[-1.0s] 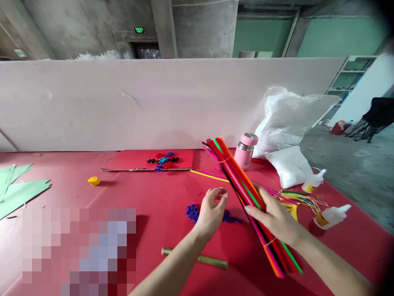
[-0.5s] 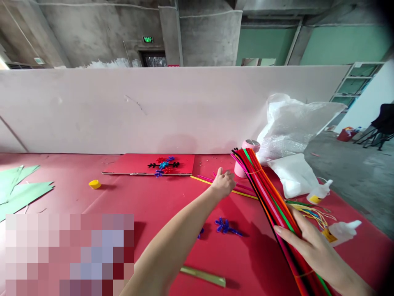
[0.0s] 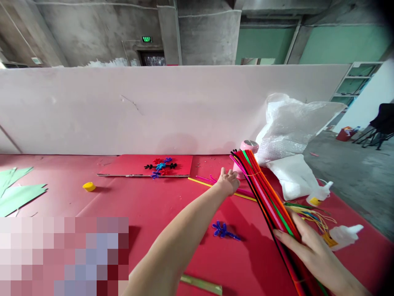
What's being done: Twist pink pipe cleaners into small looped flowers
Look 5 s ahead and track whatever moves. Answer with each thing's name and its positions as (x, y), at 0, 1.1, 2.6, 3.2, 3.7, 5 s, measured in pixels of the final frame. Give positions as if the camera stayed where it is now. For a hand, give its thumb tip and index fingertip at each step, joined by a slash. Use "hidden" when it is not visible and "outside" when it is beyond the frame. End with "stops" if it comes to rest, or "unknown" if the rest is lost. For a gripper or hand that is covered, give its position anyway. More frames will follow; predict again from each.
bundle of multicolored pipe cleaners: (274, 215) (253, 200) (247, 192) stops
pink pipe cleaner: (237, 187) (213, 259) hidden (235, 220) (236, 221) (232, 221)
pink pipe cleaner: (240, 190) (223, 246) hidden (236, 208) (236, 209) (228, 219)
left hand: (241, 187)/(242, 180) (181, 274)/(192, 267) outside/(164, 275) outside/(42, 295) outside/(53, 279) (189, 237)/(197, 228)
right hand: (275, 228)/(273, 215) (249, 199)/(244, 187) unknown

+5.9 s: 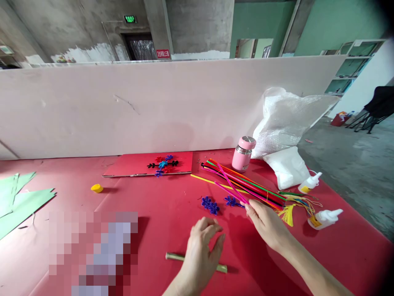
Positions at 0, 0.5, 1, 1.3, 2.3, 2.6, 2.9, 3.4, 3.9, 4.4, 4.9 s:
pink pipe cleaner: (245, 203) (230, 222) (250, 197) (251, 198) (219, 219) (215, 221) (227, 231) (229, 239) (239, 242) (278, 229) (265, 202)
pink pipe cleaner: (241, 197) (230, 217) (247, 192) (248, 193) (226, 220) (231, 213) (253, 200) (260, 220) stops
left hand: (221, 233)/(224, 230) (229, 227)/(232, 232) (245, 242)/(247, 246) (243, 244)/(248, 250) (220, 219)/(227, 228) (214, 216)/(221, 216) (215, 217)/(220, 218) (216, 222)/(223, 225) (178, 226)/(184, 214) (236, 246)/(237, 257) (247, 240)/(250, 247)
right hand: (247, 205)/(245, 214) (237, 224)/(237, 239) (254, 199)/(251, 201) (255, 200)/(251, 199) (227, 223)/(227, 232) (238, 217)/(236, 226) (257, 204)/(253, 205) (235, 245)/(236, 258) (246, 245)/(258, 264) (289, 232)/(275, 217) (277, 204)/(268, 192)

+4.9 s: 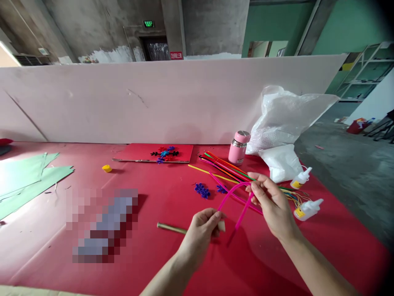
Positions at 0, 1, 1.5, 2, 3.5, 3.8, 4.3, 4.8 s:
bundle of multicolored pipe cleaners: (236, 173) (236, 173) (236, 173) (236, 173) (232, 171) (227, 172) stops
pink pipe cleaner: (243, 184) (212, 182) (207, 184) (208, 187) (203, 185) stops
pink pipe cleaner: (240, 201) (240, 201) (240, 201) (234, 197) (231, 200) stops
left hand: (223, 214)/(226, 222) (200, 206)/(199, 213) (201, 208)/(203, 217) (200, 208)/(204, 217) (201, 206)/(202, 215) stops
right hand: (253, 186)/(248, 176) (201, 205)/(199, 201) (212, 198)/(208, 192) (239, 197)/(232, 183) (241, 177)/(241, 167) (240, 179)/(233, 171) (236, 178)/(233, 177) (235, 181)/(233, 178)

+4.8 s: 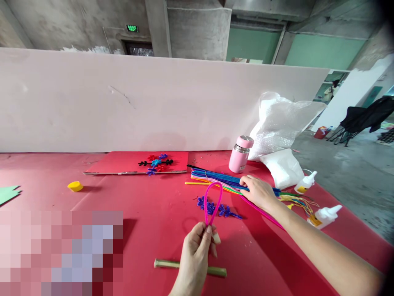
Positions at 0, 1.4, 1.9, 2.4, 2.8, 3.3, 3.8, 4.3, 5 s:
pink pipe cleaner: (213, 197) (211, 199) (225, 157) (205, 155) (189, 153) (165, 176) (215, 203) (200, 200) (199, 200)
pink pipe cleaner: (259, 210) (259, 210) (259, 210) (259, 210) (259, 210) (259, 210) (259, 210) (245, 199) (247, 203)
dark blue pipe cleaner: (231, 183) (240, 172) (252, 172) (277, 136) (257, 184) (247, 203) (254, 211) stops
left hand: (215, 226)/(217, 237) (213, 227)/(216, 236) (227, 172)/(233, 177) unknown
right hand: (244, 189)/(241, 186) (247, 174)/(248, 180) (259, 172)/(264, 175) (277, 149)/(277, 154) (262, 185)/(259, 189) (249, 191)/(245, 185) (215, 229)/(203, 236) (247, 198)/(245, 200) (241, 200)/(236, 195)

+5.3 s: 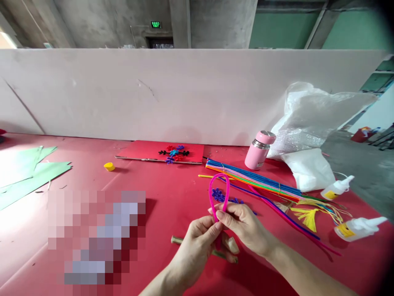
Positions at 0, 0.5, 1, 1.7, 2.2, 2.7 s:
pink pipe cleaner: (219, 193) (222, 199) (235, 191) (230, 194) (230, 191) (234, 191)
left hand: (223, 221)/(233, 230) (223, 223)/(236, 231) (224, 227)/(234, 241) (226, 229)/(231, 247) (225, 224)/(226, 241) (227, 227)/(227, 242)
right hand: (218, 213)/(213, 221) (218, 216)/(216, 226) (227, 205)/(223, 209) (228, 203)/(225, 212) (226, 207)/(220, 208) (220, 215)/(223, 223)

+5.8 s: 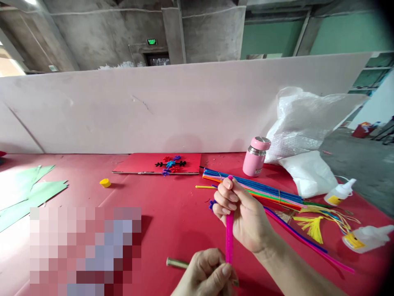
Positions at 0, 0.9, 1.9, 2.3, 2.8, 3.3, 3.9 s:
pink pipe cleaner: (230, 224) (219, 213) (234, 226) (236, 225) (187, 190) (139, 173) (229, 190)
right hand: (232, 178)/(233, 190) (233, 176)/(219, 176) (243, 177)/(234, 187) (243, 178)/(232, 186) (237, 199)/(231, 191) (236, 281)/(221, 268) (225, 215)/(215, 217)

